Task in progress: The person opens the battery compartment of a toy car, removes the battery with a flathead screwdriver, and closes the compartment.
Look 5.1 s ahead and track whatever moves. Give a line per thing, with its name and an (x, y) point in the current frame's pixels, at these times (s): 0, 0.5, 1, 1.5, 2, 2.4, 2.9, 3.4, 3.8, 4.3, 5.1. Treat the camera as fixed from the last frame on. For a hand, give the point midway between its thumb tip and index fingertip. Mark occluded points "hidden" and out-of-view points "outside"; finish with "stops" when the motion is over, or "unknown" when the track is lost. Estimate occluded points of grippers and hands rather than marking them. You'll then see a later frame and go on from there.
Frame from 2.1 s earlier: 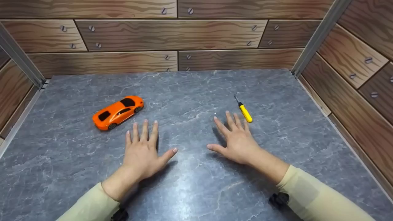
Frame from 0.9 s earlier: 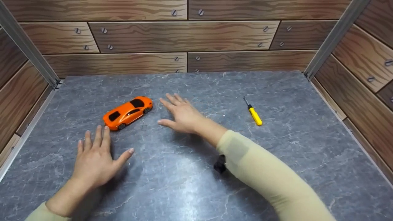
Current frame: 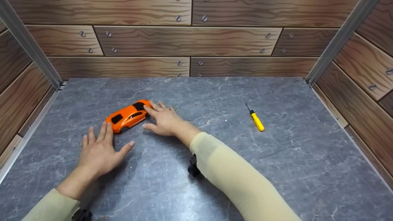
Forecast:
orange toy car: (130, 116) (130, 115) (135, 116) (145, 116) (159, 117) (173, 119) (188, 127) (196, 135) (199, 141) (200, 147) (201, 147)
left hand: (129, 135) (132, 135) (135, 135) (144, 135) (155, 135) (167, 138) (180, 146) unknown

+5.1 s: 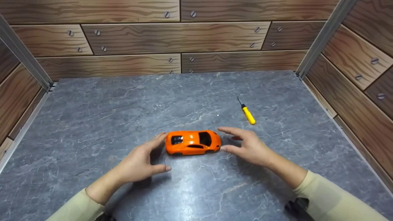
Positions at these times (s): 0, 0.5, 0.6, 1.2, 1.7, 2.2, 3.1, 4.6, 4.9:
orange toy car: (193, 142) (193, 142) (193, 142) (193, 142) (194, 142) (194, 142) (194, 138) (194, 128) (194, 125)
left hand: (176, 151) (177, 143) (177, 144) (179, 145) (180, 145) (180, 145) (179, 140) (176, 129) (176, 127)
right hand: (224, 141) (223, 141) (222, 142) (220, 143) (220, 143) (220, 143) (222, 138) (224, 128) (225, 127)

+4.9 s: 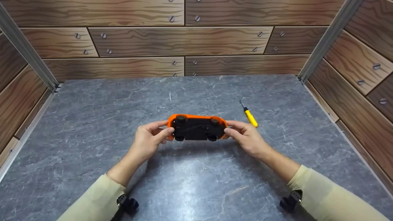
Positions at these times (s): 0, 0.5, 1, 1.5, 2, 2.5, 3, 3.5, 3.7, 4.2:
orange toy car: (197, 128) (199, 128) (199, 133) (198, 136) stops
left hand: (180, 129) (181, 126) (182, 131) (183, 135) (184, 135) (184, 136) (179, 135) (179, 139) (181, 144) (183, 150)
right hand: (227, 129) (228, 127) (228, 129) (226, 133) (225, 134) (226, 134) (229, 132) (229, 136) (226, 143) (224, 147)

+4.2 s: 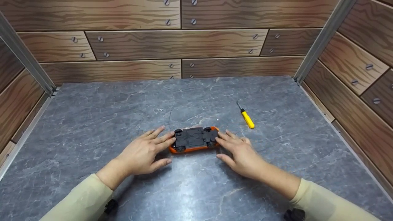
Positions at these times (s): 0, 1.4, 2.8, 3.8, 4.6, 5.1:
left hand: (180, 152) (194, 171) (198, 154) (194, 145) stops
right hand: (222, 149) (214, 127) (208, 122) (207, 134) (206, 137) (206, 138)

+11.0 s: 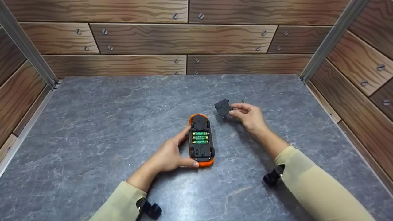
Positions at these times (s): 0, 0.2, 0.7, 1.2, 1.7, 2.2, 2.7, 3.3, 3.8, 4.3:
right hand: (235, 113) (233, 115) (231, 117) (230, 118) (231, 118) (247, 108) (256, 112) (254, 115) stops

